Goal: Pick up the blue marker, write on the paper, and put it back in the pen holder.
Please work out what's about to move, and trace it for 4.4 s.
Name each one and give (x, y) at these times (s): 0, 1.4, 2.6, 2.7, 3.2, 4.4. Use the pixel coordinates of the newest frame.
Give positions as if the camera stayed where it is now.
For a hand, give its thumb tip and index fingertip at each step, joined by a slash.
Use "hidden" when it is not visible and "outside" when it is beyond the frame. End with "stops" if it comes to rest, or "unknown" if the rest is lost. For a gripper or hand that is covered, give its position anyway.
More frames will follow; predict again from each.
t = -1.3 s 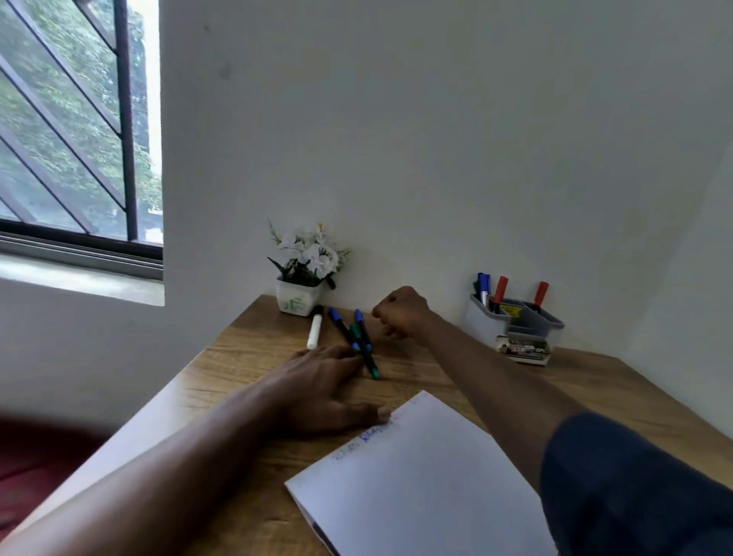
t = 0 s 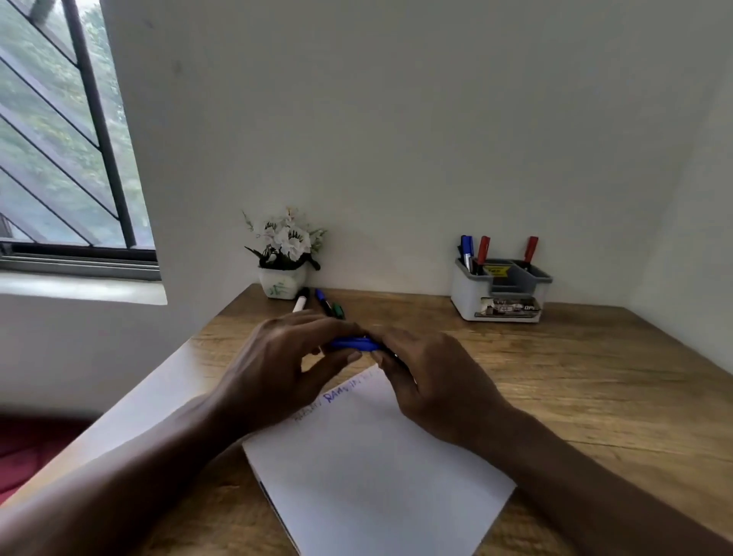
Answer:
black marker with blue end: (384, 350) (416, 339) (402, 395) (394, 380) (397, 377) (403, 376)
blue marker cap: (353, 344) (331, 355) stops
left hand: (357, 349)/(364, 325) (337, 372)/(331, 336) (336, 398)/(322, 343) stops
right hand: (375, 352)/(360, 329) (412, 340)/(398, 323) (338, 424)/(338, 414) (334, 417)/(339, 417) (333, 408)/(341, 417) (336, 409)/(348, 417)

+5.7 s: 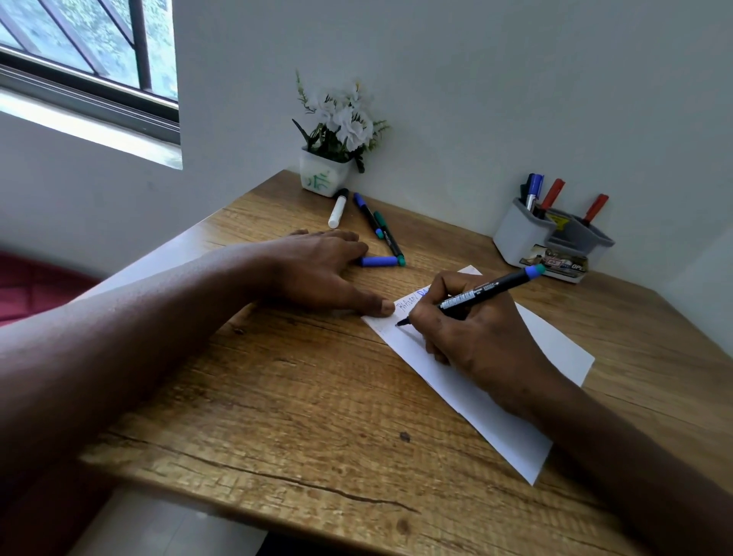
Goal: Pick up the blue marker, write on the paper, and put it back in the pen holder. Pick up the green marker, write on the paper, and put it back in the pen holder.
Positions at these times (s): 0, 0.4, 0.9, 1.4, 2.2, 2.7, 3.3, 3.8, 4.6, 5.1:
black marker with blue end: (473, 296) (474, 294) (501, 283) (513, 279) (499, 278) (520, 264) (583, 236) (655, 188) (612, 216) (591, 230)
blue marker cap: (379, 261) (379, 261) (380, 262) (397, 242) (425, 258) (447, 252) (614, 185) (700, 156) (633, 196) (601, 216)
left hand: (391, 300)/(372, 243) (392, 301)/(372, 244) (392, 274)/(387, 249) (384, 245)/(390, 239) (403, 254)/(416, 247) (426, 244)/(420, 253) (423, 276)/(396, 236) unknown
right hand: (409, 306)/(423, 320) (412, 303)/(427, 319) (441, 276)/(427, 284) (483, 243)/(438, 258) (456, 259)/(452, 251) (472, 244)/(472, 253) (579, 210)/(577, 193) (657, 186)/(720, 132) (556, 199)/(554, 174) (387, 235)/(389, 220)

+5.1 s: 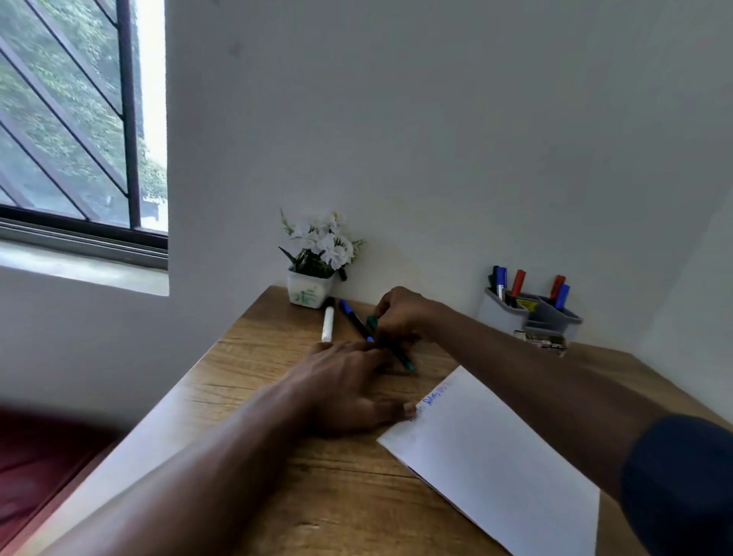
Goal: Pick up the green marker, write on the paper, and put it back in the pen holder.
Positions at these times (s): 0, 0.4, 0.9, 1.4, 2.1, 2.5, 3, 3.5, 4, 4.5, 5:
black marker with green end: (396, 350) (429, 313) (475, 375) (470, 386) (486, 400) (486, 355) (501, 411) (477, 387) (480, 386) stops
green marker cap: (373, 324) (405, 297) (441, 360) (430, 372) (379, 375) stops
left hand: (414, 406)/(395, 358) (410, 397)/(394, 349) (426, 370)/(433, 336) (424, 370)/(429, 352) (376, 373)/(378, 361) (417, 392)/(379, 345) (411, 410)/(379, 352) stops
right hand: (379, 341)/(377, 326) (415, 317)/(410, 292) (455, 376)/(442, 353) (455, 382)/(431, 350) (470, 372)/(448, 346) (476, 369)/(455, 352) (444, 416)/(430, 410) (426, 414)/(435, 421) (428, 413)/(439, 425) (429, 410)/(440, 422) (430, 407)/(438, 417)

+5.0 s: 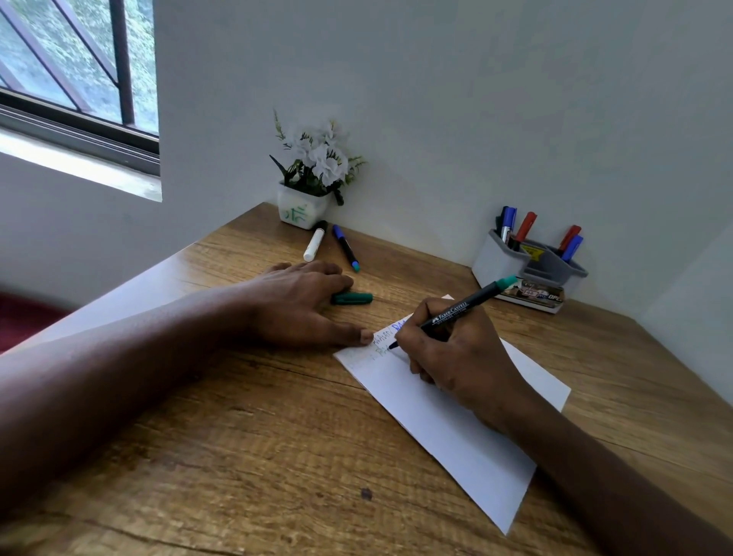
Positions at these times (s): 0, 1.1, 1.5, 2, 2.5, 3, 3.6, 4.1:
black marker with green end: (456, 311) (462, 310) (460, 311) (493, 308) (490, 312) (483, 312) (471, 310) (482, 304)
green marker cap: (353, 298) (353, 298) (353, 298) (357, 297) (357, 300) (375, 289) (380, 291) (415, 308)
left hand: (372, 330)/(359, 276) (373, 330)/(359, 277) (373, 329)/(359, 276) (368, 298)/(384, 251) (366, 301)/(373, 289) (372, 295)/(385, 286) (380, 296)/(395, 283) (401, 315)/(401, 305)
right hand: (395, 329)/(402, 339) (403, 323)/(408, 332) (402, 325)/(408, 335) (435, 303)/(422, 303) (449, 293)/(430, 285) (443, 292)/(432, 296) (435, 297)/(431, 300) (447, 300)/(436, 308)

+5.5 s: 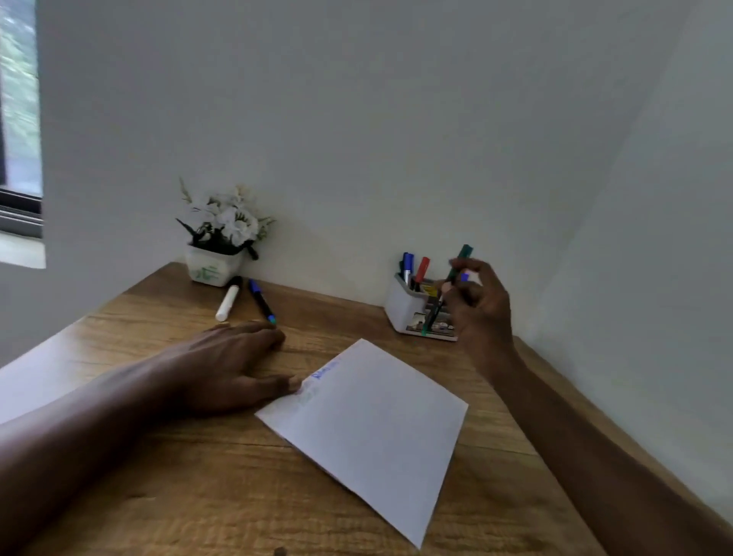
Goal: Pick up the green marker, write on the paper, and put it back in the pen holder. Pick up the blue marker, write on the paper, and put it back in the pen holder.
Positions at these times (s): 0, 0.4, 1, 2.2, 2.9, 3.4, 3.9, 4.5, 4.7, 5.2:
black marker with green end: (442, 296) (479, 272) (460, 292) stops
green marker cap: (462, 257) (501, 242) (463, 279) stops
black marker with blue end: (262, 304) (262, 304) (262, 304) (290, 292) (333, 358) (330, 361) (386, 333) (412, 330) (388, 354) (368, 366)
blue marker cap: (253, 288) (253, 288) (253, 288) (265, 276) (301, 345) (299, 346) (277, 324) (279, 356) stops
right hand: (445, 287)/(451, 261) (486, 263)/(511, 228) (458, 291)/(480, 263) (274, 290)/(283, 274) (314, 354)/(308, 334) (318, 356)/(305, 332) (377, 324)/(365, 289) (380, 320)/(370, 318) (358, 332)/(334, 349) (321, 386)/(318, 378)

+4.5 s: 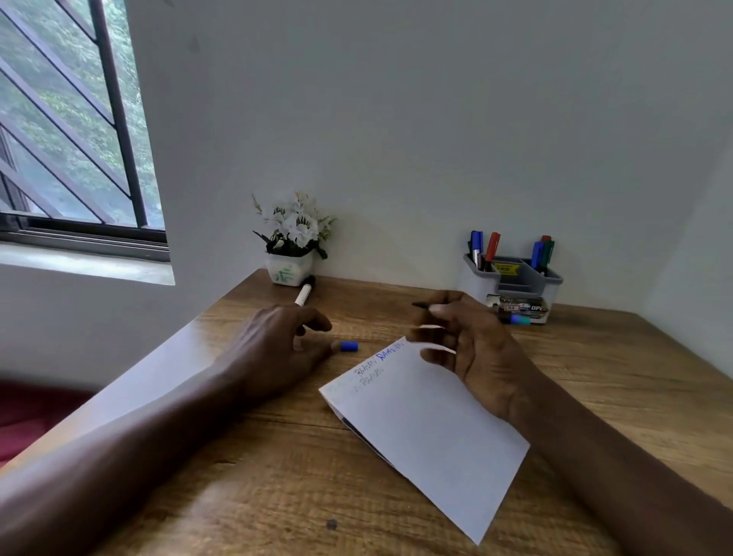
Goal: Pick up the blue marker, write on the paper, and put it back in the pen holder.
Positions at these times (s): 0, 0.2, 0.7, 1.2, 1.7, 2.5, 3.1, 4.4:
black marker with blue end: (470, 313) (444, 339) (416, 353) (399, 337) (400, 336) (401, 335) (405, 333) (428, 327)
left hand: (341, 342)/(330, 324) (358, 355)/(332, 326) (355, 370)/(338, 323) (355, 371)/(339, 329) (355, 370)/(339, 330) (353, 370)/(338, 332) (355, 370)/(338, 332) (349, 360)/(339, 324)
right hand: (433, 305)/(422, 303) (411, 319)/(389, 337) (377, 374)/(374, 365) (376, 363)/(384, 370) (375, 363)/(386, 369) (378, 357)/(389, 367) (381, 351)/(391, 366) (400, 331)/(395, 345)

